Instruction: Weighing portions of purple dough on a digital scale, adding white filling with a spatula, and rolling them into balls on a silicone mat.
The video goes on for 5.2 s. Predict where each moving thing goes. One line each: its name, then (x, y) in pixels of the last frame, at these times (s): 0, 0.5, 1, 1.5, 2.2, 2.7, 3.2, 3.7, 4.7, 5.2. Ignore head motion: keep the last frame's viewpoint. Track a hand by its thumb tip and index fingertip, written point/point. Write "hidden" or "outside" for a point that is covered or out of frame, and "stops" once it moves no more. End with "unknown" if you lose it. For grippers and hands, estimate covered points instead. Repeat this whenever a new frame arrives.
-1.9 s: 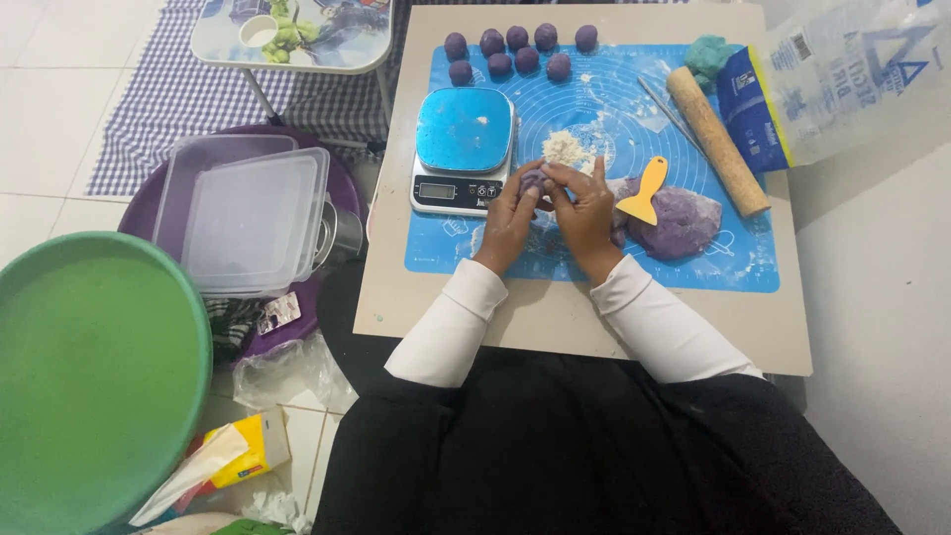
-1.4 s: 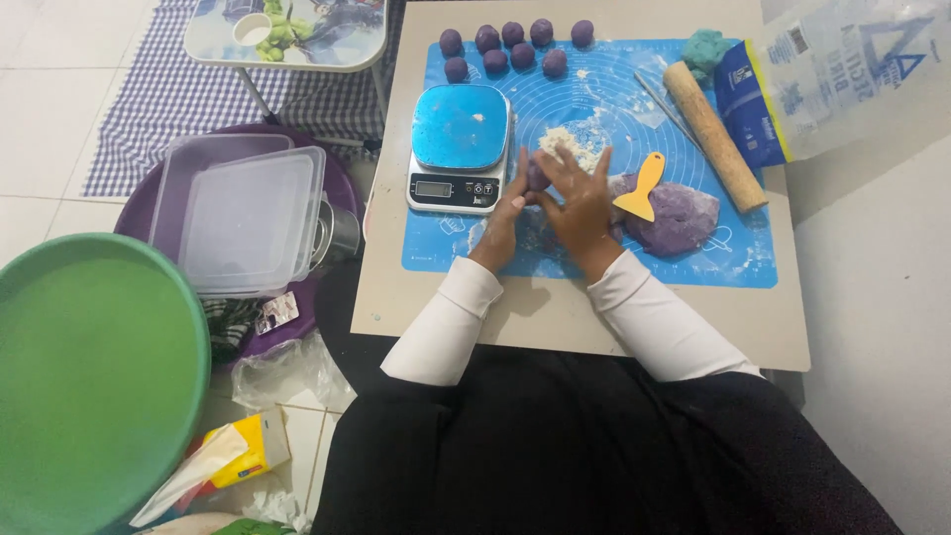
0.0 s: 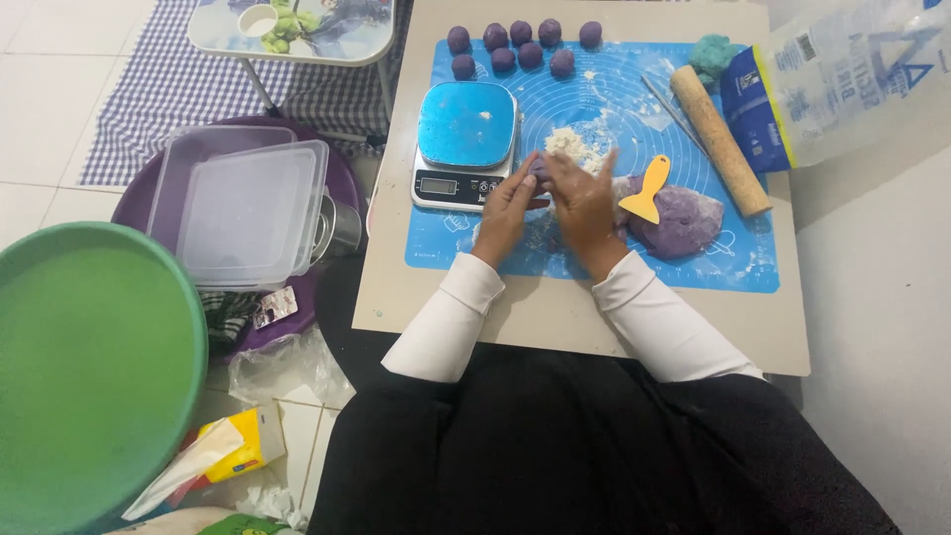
purple dough ball: (536, 171) (604, 145) (589, 144) (577, 144) (537, 195) (571, 178) (545, 194) (555, 195) (554, 187) (535, 192)
left hand: (527, 179)/(535, 151) (518, 181)/(541, 151) (524, 181)/(548, 162) (544, 190)/(546, 164) (537, 184)/(540, 190) (550, 181)/(570, 198) (539, 185)/(559, 175) (563, 207)/(571, 175) (562, 206)/(557, 169) (538, 184)/(546, 178)
right hand: (539, 180)/(540, 155) (603, 132)/(593, 144) (601, 179)/(572, 154) (580, 146)/(573, 122) (526, 209)/(540, 178) (571, 176)/(566, 172) (542, 200)/(546, 198) (550, 196)/(569, 175) (562, 188)/(572, 182) (536, 208)/(541, 186)

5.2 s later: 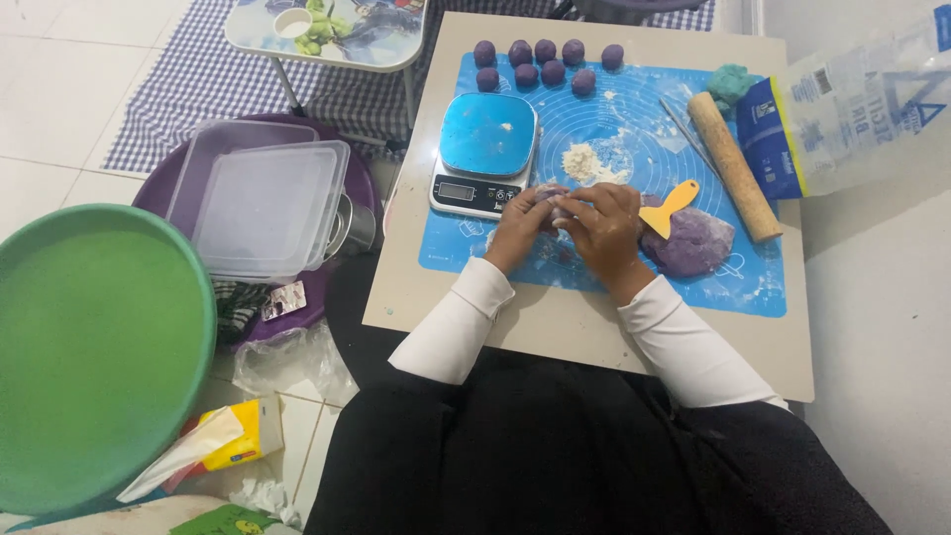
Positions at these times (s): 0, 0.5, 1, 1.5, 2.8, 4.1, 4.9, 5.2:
purple dough ball: (553, 202) (571, 221) (557, 216) (559, 215) hidden hidden hidden hidden
left hand: (555, 195)/(564, 190) (564, 208)/(581, 213) (553, 206)/(559, 210) (559, 198)/(569, 206) (559, 209)/(571, 197) (540, 229)/(570, 189) (470, 211)/(511, 160) (534, 237)/(556, 203)
right hand: (553, 218)/(558, 197) (568, 212)/(579, 206) (564, 217)/(567, 198) (566, 206)/(571, 200) (544, 245)/(547, 196) (577, 243)/(547, 157) (539, 345)/(506, 256) (546, 259)/(514, 180)

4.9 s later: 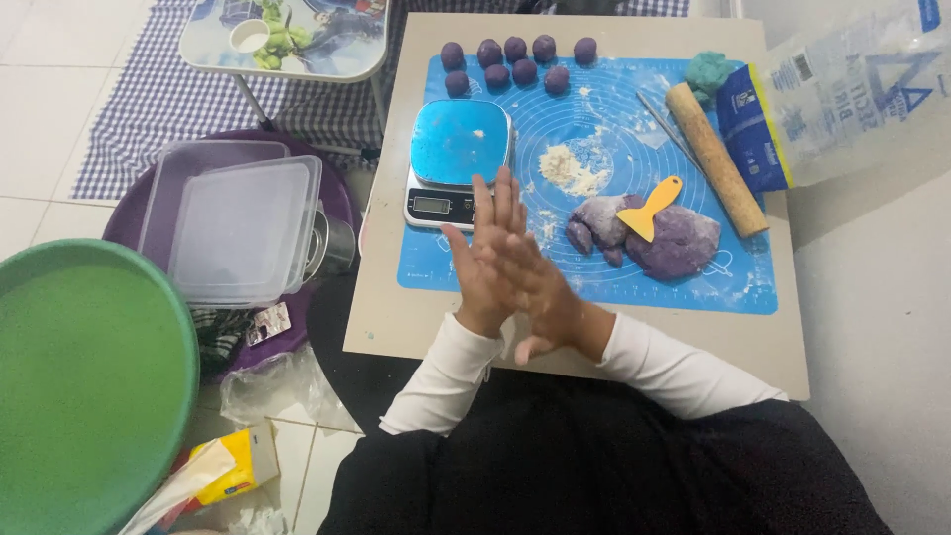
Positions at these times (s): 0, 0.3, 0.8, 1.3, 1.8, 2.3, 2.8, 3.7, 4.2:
purple dough ball: hidden hidden hidden hidden (518, 220) (583, 82) stops
purple dough portion: (580, 236) (580, 236) (580, 236) (580, 236) (580, 236) (580, 236) (580, 236) (585, 239) (459, 145)
left hand: (439, 230)/(479, 171) (510, 250)/(531, 212) (520, 255)/(525, 219) (509, 238)/(508, 196) (445, 225)/(491, 198) (457, 222)/(495, 200) (479, 235)/(509, 216) (597, 248)/(583, 219) (474, 150)/(464, 142)
right hand: (519, 367)/(478, 278) (521, 276)/(481, 195) (494, 268)/(463, 206) (483, 266)/(455, 222) (517, 229)/(508, 198) (594, 90)/(570, 43) (595, 163)/(593, 157) (661, 193)/(659, 192) (661, 191)/(660, 185)

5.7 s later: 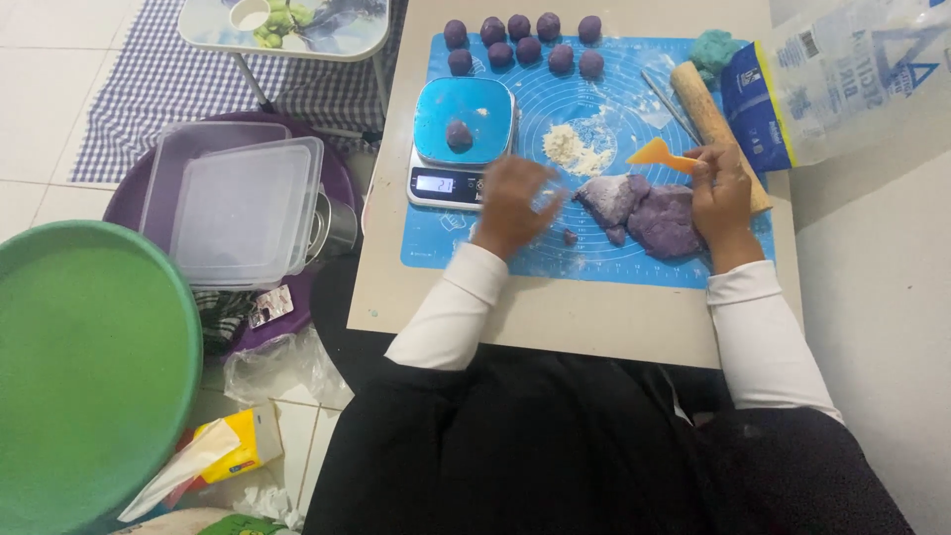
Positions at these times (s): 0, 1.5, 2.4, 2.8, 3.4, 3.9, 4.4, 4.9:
small purple dough scrap: (569, 236) (571, 239) (568, 222) (480, 125) (466, 122) (456, 119) stops
yellow plastic spatula: (666, 156) (656, 159) (654, 161) stops
left hand: (561, 194)/(557, 177) (564, 248)/(569, 237) (558, 222)/(568, 220) (475, 135)/(481, 115) (467, 133)/(468, 110) (430, 133)/(423, 108) (412, 130)/(413, 110) (446, 136)/(431, 100)
right hand: (702, 155)/(700, 165) (691, 157)/(692, 163) (690, 159)/(691, 164) (686, 162)/(687, 165) stops

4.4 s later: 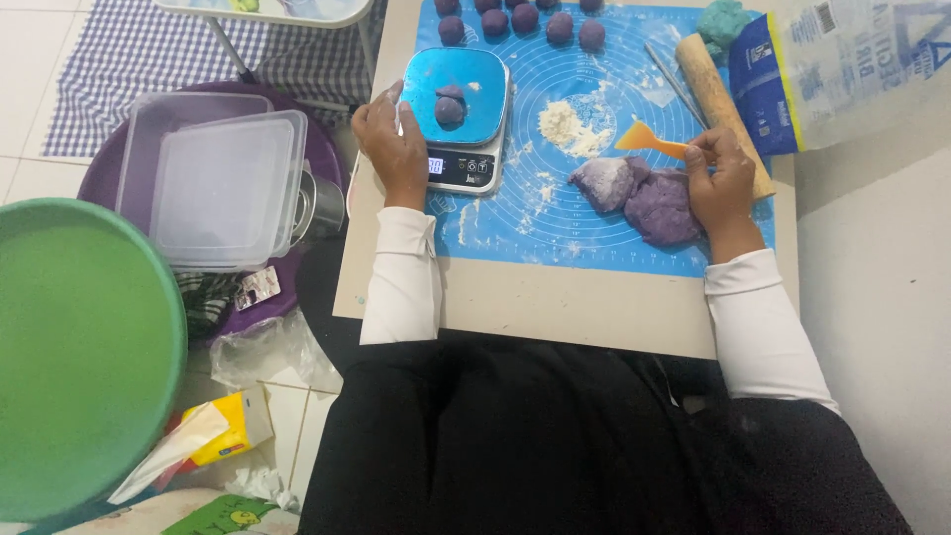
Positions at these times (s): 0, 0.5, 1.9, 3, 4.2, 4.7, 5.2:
purple dough portion: (449, 111) (450, 109) (570, 181) (572, 180) (580, 181) (567, 172) (517, 143)
left hand: (401, 104)/(402, 82) (438, 111)/(423, 71) (582, 189)/(579, 153) (574, 182)/(580, 150) (568, 171)/(583, 179) (561, 174)/(565, 159) (518, 151)/(525, 124)
right hand: (691, 143)/(694, 146) (690, 143)/(695, 143) (573, 190)/(581, 163) (580, 192)/(587, 163) (581, 192)/(587, 182) (588, 189)/(580, 167) (573, 142)/(575, 103)

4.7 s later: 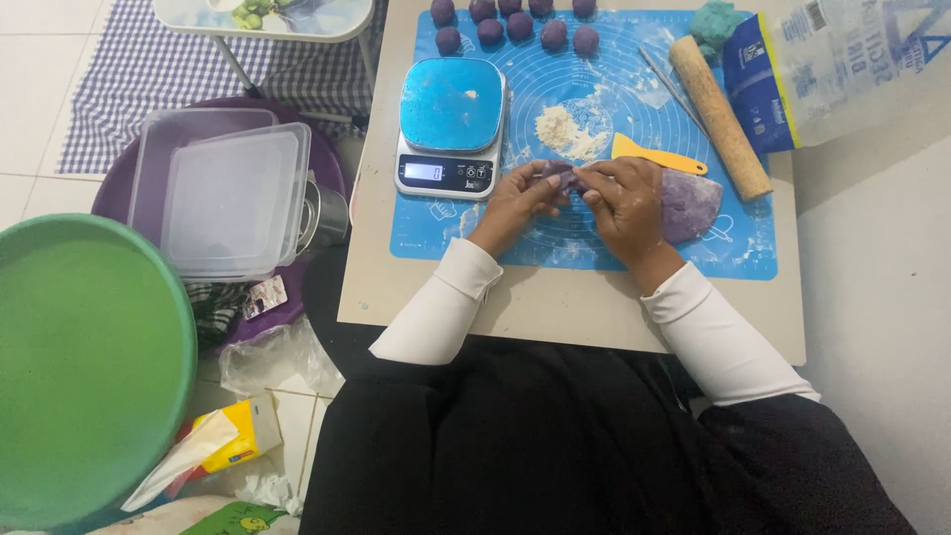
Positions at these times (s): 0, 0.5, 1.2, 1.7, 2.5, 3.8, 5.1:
purple dough portion: (563, 177) (514, 150) (519, 155) (518, 158) (547, 175) stops
left hand: (557, 179)/(561, 164) (515, 157)/(521, 131) (519, 158)/(523, 134) (519, 160)/(524, 135) (546, 176)/(543, 140) (550, 177)/(557, 156) (547, 185)/(565, 161)
right hand: (583, 193)/(575, 171) (569, 147)/(570, 109) (561, 134)/(556, 126) (567, 135)/(558, 126) (543, 188)/(548, 145) (555, 169)/(560, 171) (550, 182)/(552, 179)

